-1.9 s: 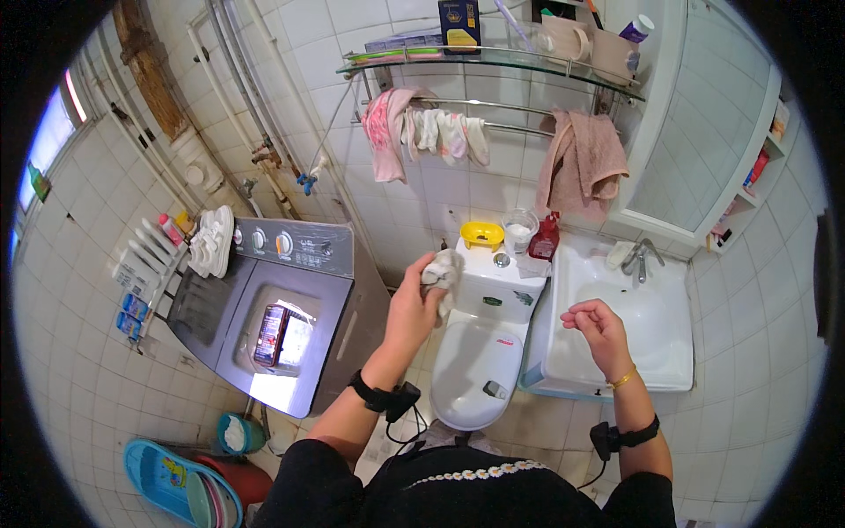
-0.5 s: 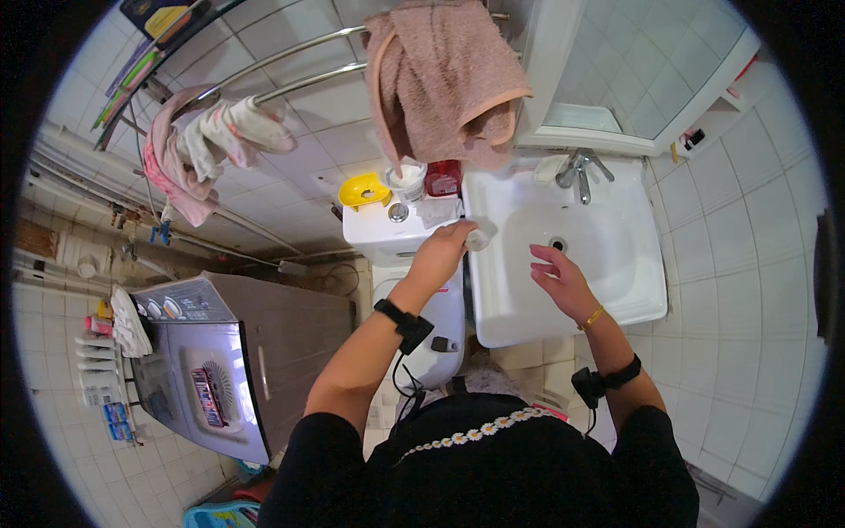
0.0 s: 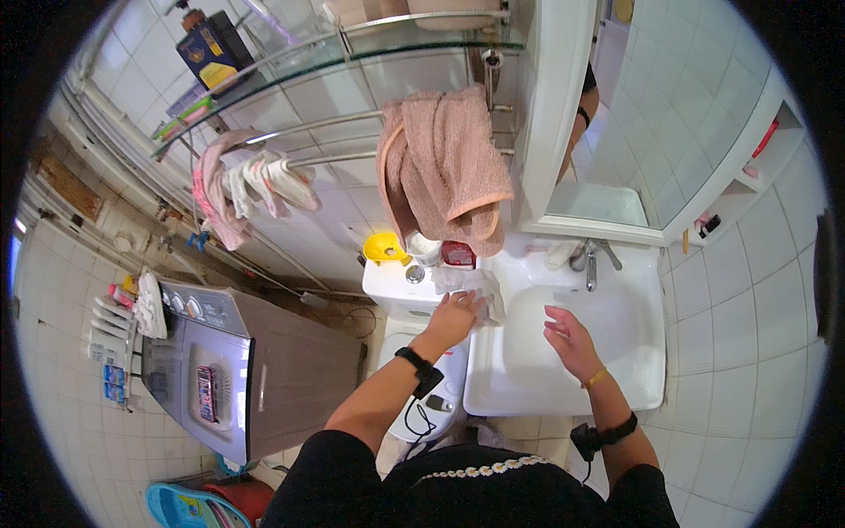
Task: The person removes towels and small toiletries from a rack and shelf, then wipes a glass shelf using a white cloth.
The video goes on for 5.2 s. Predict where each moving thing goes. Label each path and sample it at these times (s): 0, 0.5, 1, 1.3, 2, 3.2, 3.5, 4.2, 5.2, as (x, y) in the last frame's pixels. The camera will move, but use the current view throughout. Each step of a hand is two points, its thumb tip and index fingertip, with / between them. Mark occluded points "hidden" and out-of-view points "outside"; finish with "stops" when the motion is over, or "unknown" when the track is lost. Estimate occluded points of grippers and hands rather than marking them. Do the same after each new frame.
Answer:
dusty pink towel: (444, 169) (444, 169) (449, 162) (453, 198) (492, 239) (532, 361) (515, 370) (494, 384) (494, 384)
light pink patterned cloth: (216, 191) (216, 191) (216, 191) (216, 191) (216, 191) (216, 191) (216, 191) (216, 191) (240, 182)
left hand: (476, 334)/(484, 313) (418, 201)/(375, 166) (448, 220)/(368, 156) (406, 293)/(372, 233) (494, 381)/(511, 355) (504, 383)/(539, 365) (484, 388)/(506, 381) (300, 345)/(296, 321) (172, 199)/(164, 200)
right hand: (543, 344)/(544, 319) (517, 193)/(517, 174) (460, 308)/(455, 280) (490, 323)/(496, 250) (499, 411)/(553, 312) (555, 390)/(567, 365) (537, 405)/(548, 379) (408, 388)/(412, 350) (205, 292)/(180, 255)

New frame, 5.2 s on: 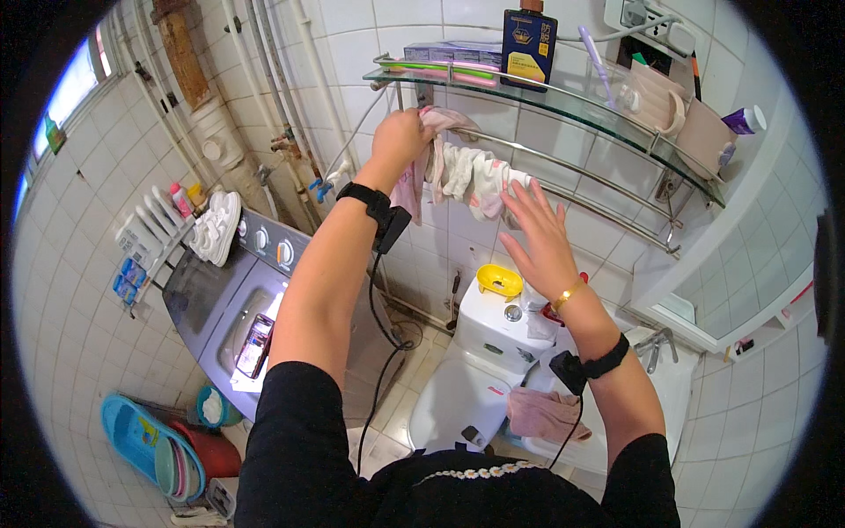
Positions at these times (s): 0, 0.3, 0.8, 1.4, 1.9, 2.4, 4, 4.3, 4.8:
light pink patterned cloth: (419, 158) (417, 148) (398, 154) (534, 300) (583, 404) (577, 429) (535, 456) stops
left hand: (433, 143)/(411, 136) (408, 137)/(396, 123) (369, 174)/(351, 153) (512, 348)/(526, 309) (587, 421)/(610, 399) (588, 442)/(601, 427) (573, 440)/(582, 429) (557, 363)/(561, 345) (520, 209)/(489, 168)
right hand: (500, 250)/(499, 208) (473, 226)/(474, 185) (476, 235)/(477, 192) (561, 386)/(611, 330) (604, 439)/(622, 409) (604, 455)/(613, 432) (565, 459)/(577, 440) (566, 461)/(581, 439) (566, 424)/(579, 398)

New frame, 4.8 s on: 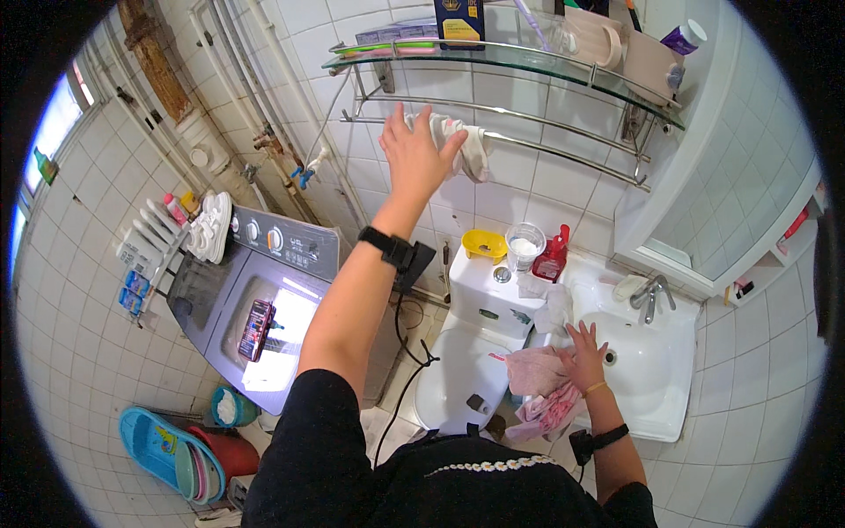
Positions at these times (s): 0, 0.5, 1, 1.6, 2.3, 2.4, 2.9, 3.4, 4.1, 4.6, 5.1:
white cleaning cloth: (554, 309) (554, 309) (554, 309) (554, 309) (554, 309) (554, 309) (559, 318) (553, 335) (628, 191) (641, 184) (572, 159)
bunch of white socks: (453, 143) (447, 131) (485, 133) (582, 356) (631, 387) (634, 381) (611, 377) stops
left hand: (458, 147)/(424, 117) (460, 148)/(434, 120) (468, 166)/(477, 132) (583, 354)/(617, 339) (627, 382)/(646, 375) (621, 372)/(638, 365) (580, 327)/(592, 316) (573, 338)/(580, 332) (619, 207)/(637, 180) (661, 194)/(668, 179) (602, 181)/(608, 173)
right hand: (555, 366)/(566, 338) (557, 360)/(566, 334) (561, 360)/(570, 333) (573, 369)/(626, 323) (643, 404)/(654, 378) (645, 400)/(656, 377) (618, 398)/(626, 378) (612, 386)/(621, 368) (586, 356)/(597, 330) (615, 394)/(629, 370) (623, 379)/(634, 356)

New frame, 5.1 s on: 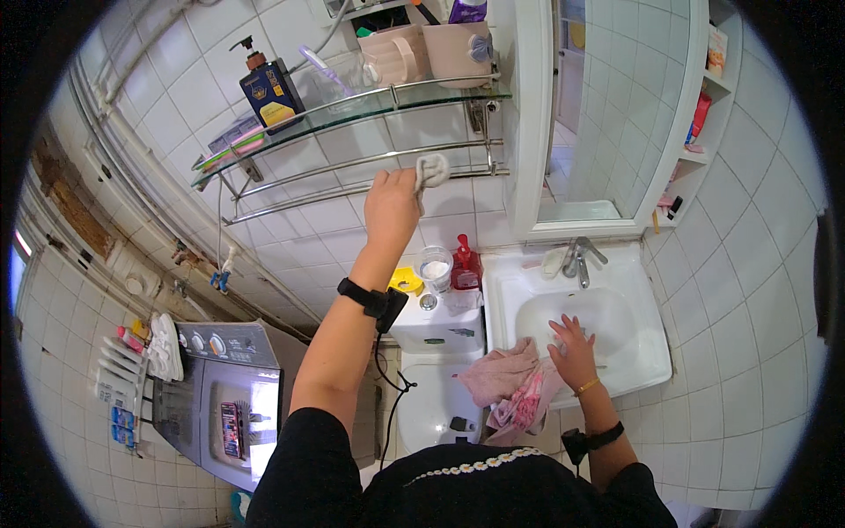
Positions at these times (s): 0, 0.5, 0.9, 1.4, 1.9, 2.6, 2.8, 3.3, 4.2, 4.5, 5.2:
white cleaning cloth: (430, 173) (486, 135) (338, 159) (366, 154) (303, 166) (273, 176) (312, 162) (324, 160) (470, 121) (489, 141) (453, 179)
left hand: (412, 199)/(414, 188) (464, 161)/(461, 156) (324, 181)/(324, 178) (331, 183)/(327, 177) (265, 197)/(268, 194) (239, 206)/(242, 204) (259, 199)/(262, 194) (280, 193)/(279, 189) (456, 136)/(460, 129) (474, 151)/(481, 144) (432, 201)/(437, 170)
right hand: (546, 362)/(548, 335) (546, 355)/(547, 329) (530, 350)/(530, 324) (480, 352)/(476, 325) (455, 358)/(451, 331) (403, 362)/(397, 335) (383, 361)/(377, 334) (452, 378)/(451, 349) (531, 355)/(530, 328) (541, 355)/(540, 330) (491, 347)/(487, 322)

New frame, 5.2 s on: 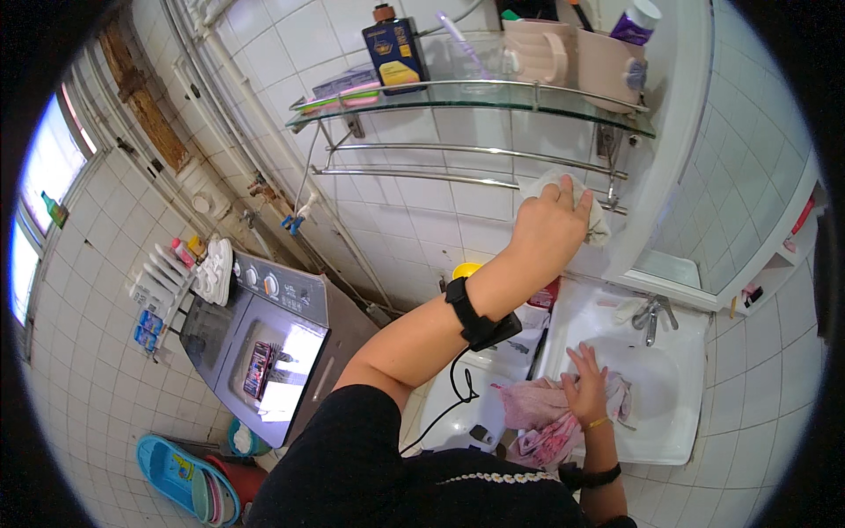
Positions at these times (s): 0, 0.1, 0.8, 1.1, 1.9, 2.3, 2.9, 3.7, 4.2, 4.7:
white cleaning cloth: (576, 206) (551, 205) (300, 181) (331, 181) (303, 181) (298, 184) (300, 181) (283, 180) (281, 195) (283, 179)
left hand: (566, 232)/(581, 201) (535, 224)/(549, 195) (292, 195)/(296, 176) (324, 200)/(331, 180) (296, 194)/(299, 179) (292, 193)/(295, 178) (290, 194)/(292, 176) (281, 195)/(281, 182) (276, 207)/(272, 193) (282, 197)/(283, 190)
right hand: (559, 392)/(565, 366) (548, 371)/(554, 341) (421, 232)/(406, 179) (414, 229)/(403, 183) (410, 210)/(402, 185) (415, 209)/(406, 185) (414, 209)/(404, 184) (411, 216)/(397, 183) stops

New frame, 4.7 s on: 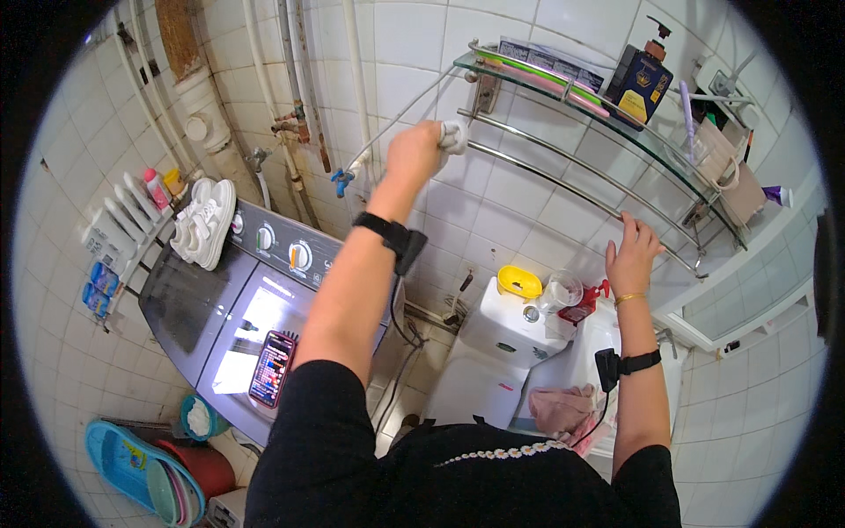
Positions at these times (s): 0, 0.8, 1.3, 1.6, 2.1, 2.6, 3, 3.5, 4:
white cleaning cloth: (452, 137) (449, 140) (479, 106) (477, 107) (456, 140) (364, 258) (381, 332) hidden hidden
left hand: (439, 161)/(444, 152) (434, 159)/(441, 150) (457, 126)/(460, 121) (452, 126)/(451, 127) (429, 152)/(436, 147) (350, 269)/(342, 264) (383, 312)/(355, 292) (630, 143)/(629, 111) (698, 135)/(664, 62)
right hand: (612, 256)/(622, 223) (610, 259)/(622, 223) (613, 259)/(626, 224) (612, 257)/(627, 221) (612, 260)/(624, 224) (611, 264)/(623, 226) (626, 277)/(643, 231) (661, 337)/(683, 297) (672, 375)/(695, 343)

